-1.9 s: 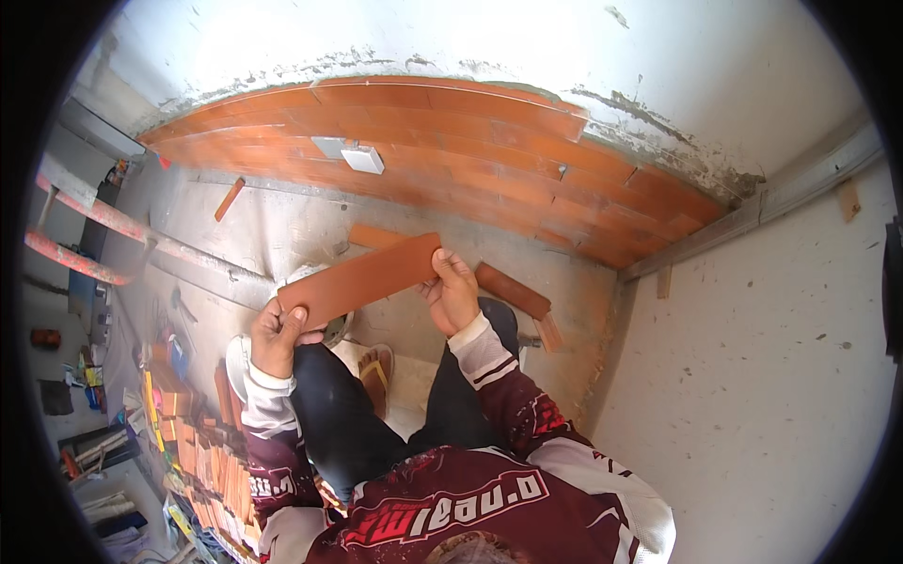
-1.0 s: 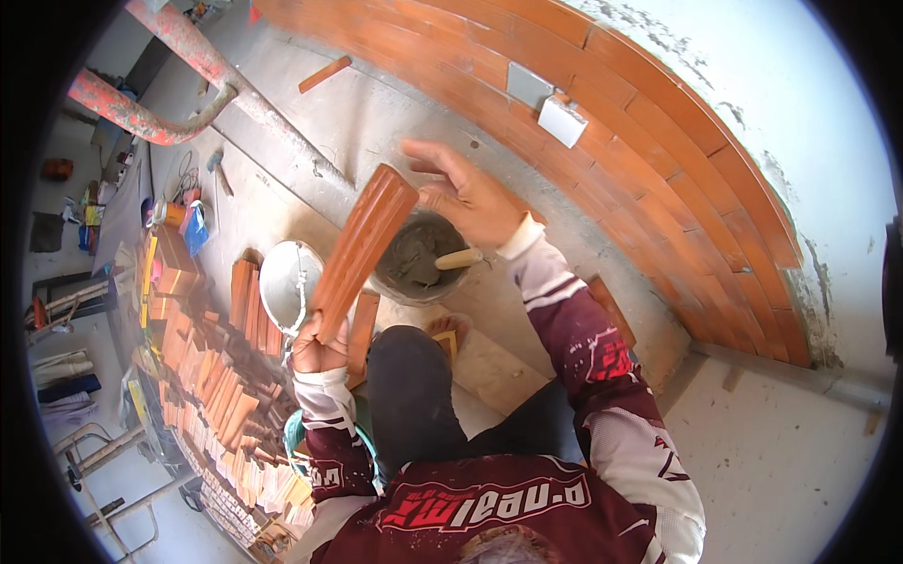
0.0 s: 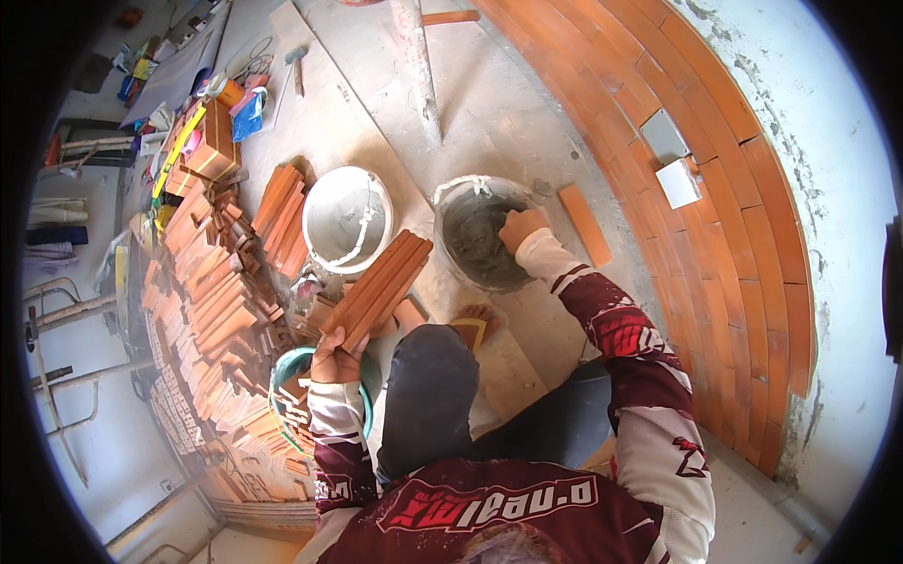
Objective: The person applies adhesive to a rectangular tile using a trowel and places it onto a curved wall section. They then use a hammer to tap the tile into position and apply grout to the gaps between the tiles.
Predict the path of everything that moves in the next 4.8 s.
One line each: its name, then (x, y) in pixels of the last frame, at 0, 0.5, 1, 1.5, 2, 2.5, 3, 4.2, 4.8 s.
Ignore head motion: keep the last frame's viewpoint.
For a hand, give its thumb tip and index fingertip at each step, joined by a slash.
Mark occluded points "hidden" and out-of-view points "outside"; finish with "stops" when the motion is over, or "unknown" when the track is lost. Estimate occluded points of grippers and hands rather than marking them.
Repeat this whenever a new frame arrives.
long terracotta tile: (378, 289) (387, 281) (385, 287) (388, 269) (452, 221) (482, 204) (436, 201) (439, 200) (495, 187)
wooden-handled trowel: (501, 234) (487, 238) (496, 249) (504, 262) (534, 204) (524, 221) (533, 235) (508, 262) (525, 216)
left hand: (339, 329)/(338, 312) (348, 323)/(349, 305) (341, 325)/(345, 313) (353, 297)/(353, 286) (415, 241)/(410, 249) (453, 219)/(439, 233) (410, 227)/(400, 231) (405, 232)/(398, 226) (462, 202)/(456, 203)
right hand: (515, 238)/(517, 236) (506, 235)/(512, 234) (516, 252)/(518, 244) (541, 276)/(537, 264) (534, 274)/(554, 246) (525, 286)/(538, 270) (556, 270)/(557, 249) (551, 283)/(546, 283) (513, 278)/(535, 260)

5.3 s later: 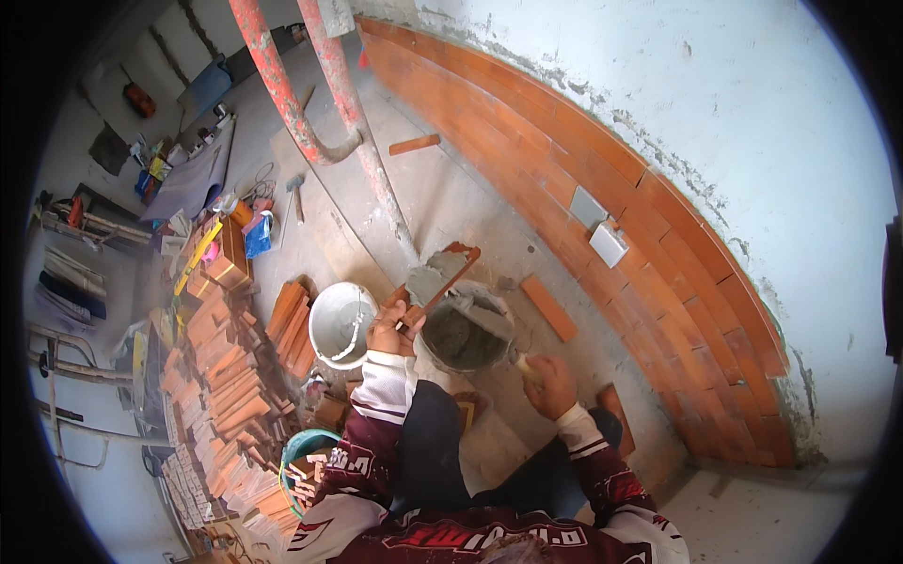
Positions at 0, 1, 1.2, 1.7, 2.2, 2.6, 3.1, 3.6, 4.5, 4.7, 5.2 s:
long terracotta tile: (432, 282) (419, 289) (435, 283) (445, 282) (439, 284) (438, 277) (589, 350) (739, 432) (779, 426) (781, 423) (777, 415)
wooden-handled trowel: (497, 333) (490, 336) (522, 311) (488, 348) (508, 296) (497, 353) hidden hidden hidden hidden hidden
left hand: (398, 301)/(401, 288) (389, 310)/(389, 299) (401, 306)/(403, 295) (411, 303)/(413, 292) (401, 307)/(405, 293) (398, 307)/(399, 291) (528, 330)/(548, 315) (722, 376)/(722, 376) (767, 385)/(765, 385) (771, 378)/(767, 378) (779, 370)/(778, 362)
right hand: (528, 378)/(527, 359) (534, 356)/(527, 352) (542, 367)/(544, 342) (513, 398)/(515, 378) (536, 351)/(529, 333) (520, 370)/(514, 371) (629, 383)/(667, 362) (747, 472)/(764, 471) (781, 460)/(792, 459) (783, 457)/(794, 458) (786, 450)/(796, 454)

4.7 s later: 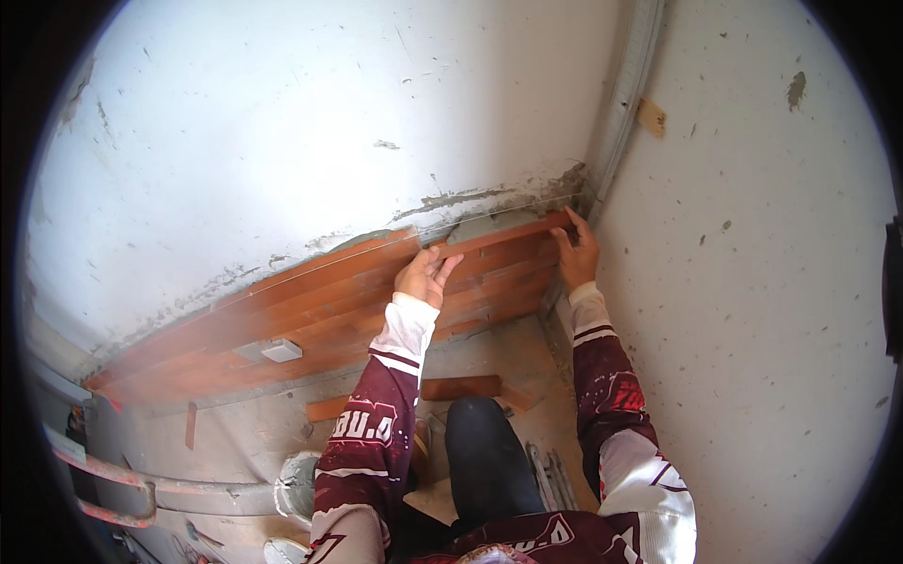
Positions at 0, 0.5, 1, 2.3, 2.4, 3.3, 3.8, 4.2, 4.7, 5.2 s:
long terracotta tile: (501, 233) (496, 233) (494, 227) (489, 217) (489, 218) (487, 219) stops
left hand: (432, 247)/(435, 248) (415, 242)/(411, 239) (420, 228)/(421, 225) (423, 240)/(418, 226) (424, 240)/(420, 226) (422, 235)/(416, 226) (417, 236)/(415, 222) (412, 239)/(413, 224) stops
right hand: (553, 229)/(565, 209) (544, 225)/(562, 206) (542, 223)/(560, 205) (526, 217)/(552, 199) (526, 217)/(553, 200) (533, 218)/(554, 201) (553, 224)/(563, 209) (545, 224)/(548, 218) stops

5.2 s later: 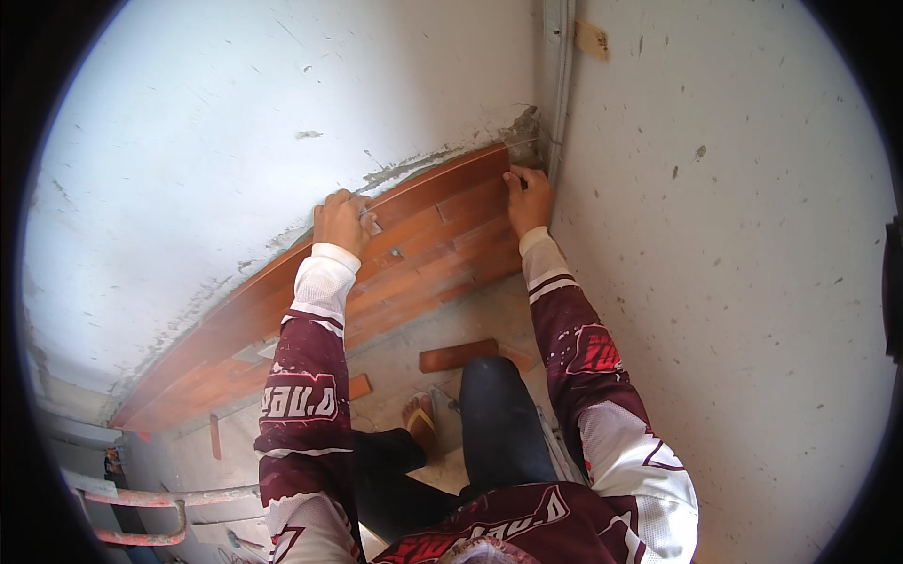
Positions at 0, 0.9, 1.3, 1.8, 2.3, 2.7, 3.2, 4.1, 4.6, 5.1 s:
long terracotta tile: (439, 183) (438, 181) (441, 183) (442, 182) (457, 179) (457, 179) (457, 179) (443, 184) stops
putty knife with green and black handle: hidden hidden hidden hidden (464, 400) (464, 400) (464, 400) (470, 275) (460, 263) (535, 229)
left hand: (368, 216)/(366, 203) (371, 220)/(367, 203) (373, 218)/(368, 202) (375, 217)/(372, 202) (347, 343)/(331, 313) (367, 472)/(328, 456) (361, 473)/(328, 455) (377, 219)/(369, 204) stops
right hand: (508, 174)/(511, 169) (506, 167)/(512, 159) (505, 167)/(513, 159) (510, 169)/(517, 163) (499, 333)/(502, 325) (439, 372)/(445, 364) (462, 402)/(468, 389) (456, 264)/(474, 252) (441, 250)/(452, 239) (525, 210)/(533, 205)

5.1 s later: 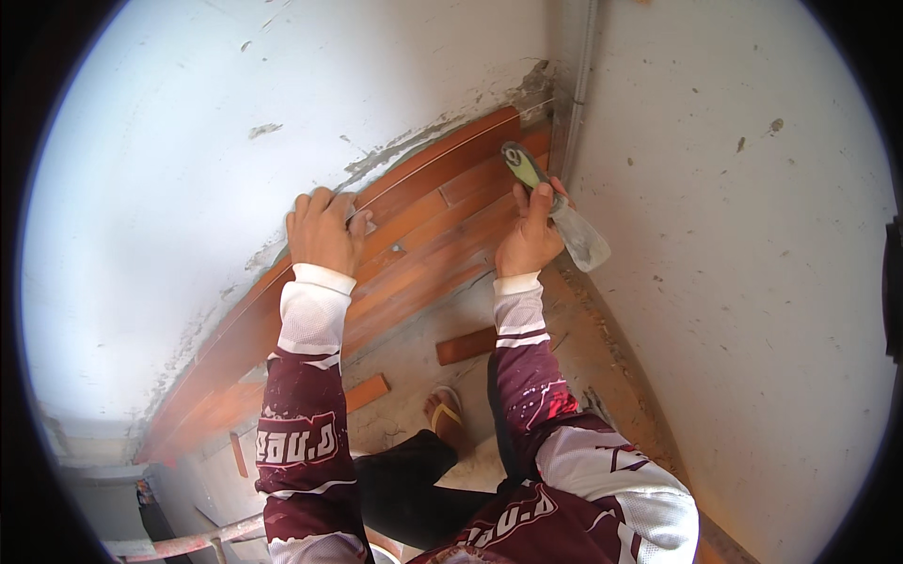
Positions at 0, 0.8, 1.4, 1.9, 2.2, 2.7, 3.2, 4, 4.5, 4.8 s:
putty knife with green and black handle: (555, 206) (580, 185) (570, 170) (581, 168) (576, 165) (545, 138) stops
right hand: (542, 186)/(550, 178) (561, 159)/(564, 153) (561, 153)/(567, 145) (565, 150)/(570, 141) (564, 149)/(568, 141) (515, 142)/(527, 132) stops

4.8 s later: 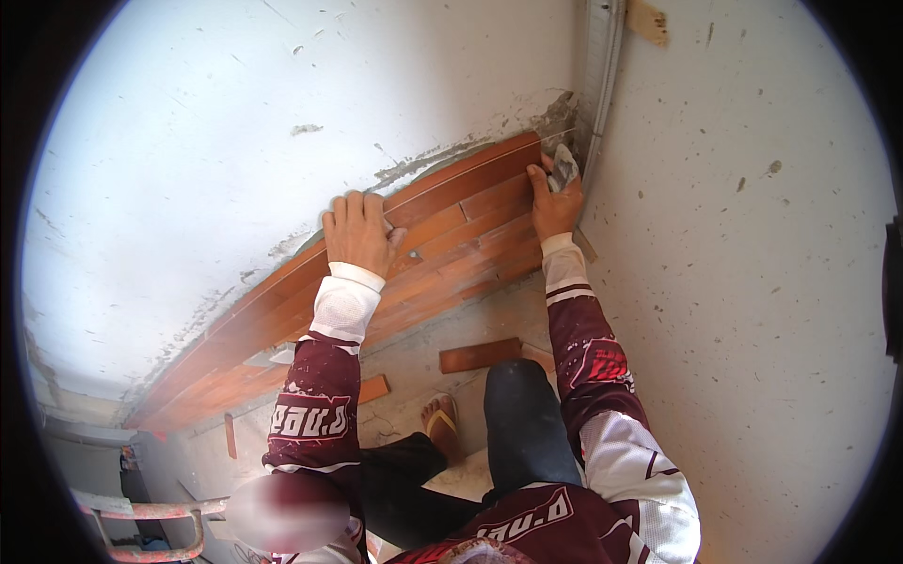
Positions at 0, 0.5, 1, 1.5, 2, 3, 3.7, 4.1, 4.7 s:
putty knife with green and black handle: (562, 169) (561, 168) (538, 240) (470, 273) (547, 248) (588, 193) (592, 211) (506, 270) (536, 293)
left hand: (396, 231)/(379, 204) (394, 230)/(378, 204) (392, 231)/(376, 205) (387, 222)/(377, 204) (384, 220)/(376, 205) (384, 219)/(377, 204) (386, 221)/(378, 204) (379, 261)/(371, 233) (341, 457)/(318, 446)
right hand: (535, 165)/(547, 157) (534, 166)/(550, 154) (569, 233)/(544, 216) (458, 270)/(478, 248) (533, 238)/(551, 226) (574, 186)/(583, 174) (572, 204)/(582, 192) (490, 266)/(504, 246) (521, 307)/(526, 292)

